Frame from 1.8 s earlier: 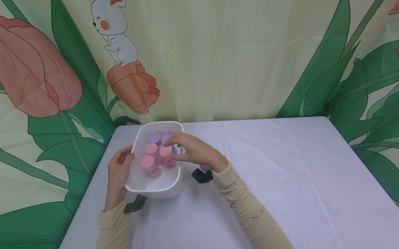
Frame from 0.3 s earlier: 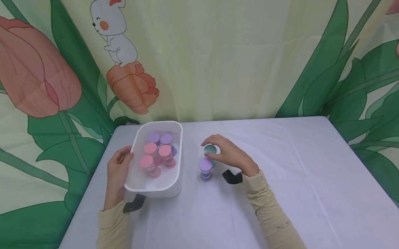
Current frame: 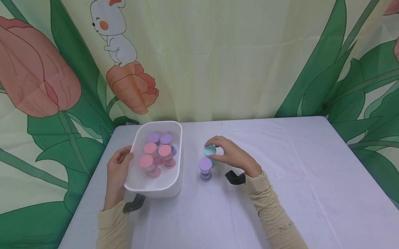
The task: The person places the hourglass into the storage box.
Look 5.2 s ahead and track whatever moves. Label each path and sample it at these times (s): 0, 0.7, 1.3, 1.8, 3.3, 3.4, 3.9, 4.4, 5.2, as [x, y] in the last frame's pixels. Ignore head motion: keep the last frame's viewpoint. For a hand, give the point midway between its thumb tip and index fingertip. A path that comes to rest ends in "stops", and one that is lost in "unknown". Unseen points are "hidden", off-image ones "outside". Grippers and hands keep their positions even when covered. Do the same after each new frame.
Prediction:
teal hourglass: [210, 154] [210, 154] [208, 152] [206, 150] [192, 142] [189, 142] [177, 143] [170, 145] [159, 152]
right hand: [210, 153] [210, 154] [208, 151] [207, 149] [192, 140] [189, 139] [177, 140] [168, 142] [156, 149]

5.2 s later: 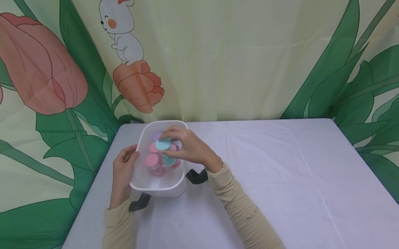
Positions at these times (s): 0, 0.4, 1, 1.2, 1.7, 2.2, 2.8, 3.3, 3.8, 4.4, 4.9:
teal hourglass: [166, 151] [163, 155] [165, 159] [166, 159] [167, 163] [167, 165] stops
right hand: [163, 149] [160, 151] [160, 154] [161, 157] [163, 161] [164, 164] [163, 163] [167, 158] [178, 158] [190, 160] [197, 169]

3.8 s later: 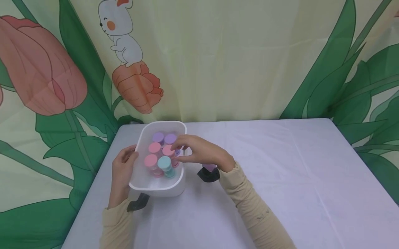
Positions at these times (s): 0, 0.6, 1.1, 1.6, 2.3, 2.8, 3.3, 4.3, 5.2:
purple hourglass: [209, 168] [209, 168] [209, 168] [209, 168] [209, 169] [205, 162] [199, 157] [192, 155] [182, 156]
right hand: [176, 158] [189, 160] [196, 169] [203, 171] [207, 168] [203, 162] [195, 157] [183, 156] [175, 156]

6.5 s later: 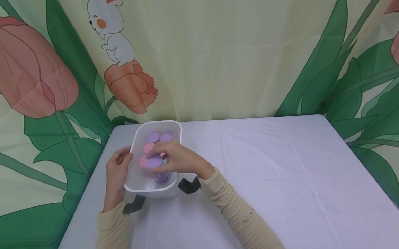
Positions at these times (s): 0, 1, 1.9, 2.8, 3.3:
purple hourglass: [158, 169] [157, 177] [159, 181] stops
left hand: [132, 149] [132, 149] [132, 149] [121, 145] [138, 138]
right hand: [150, 169] [154, 180] [153, 179] [169, 164] [190, 149]

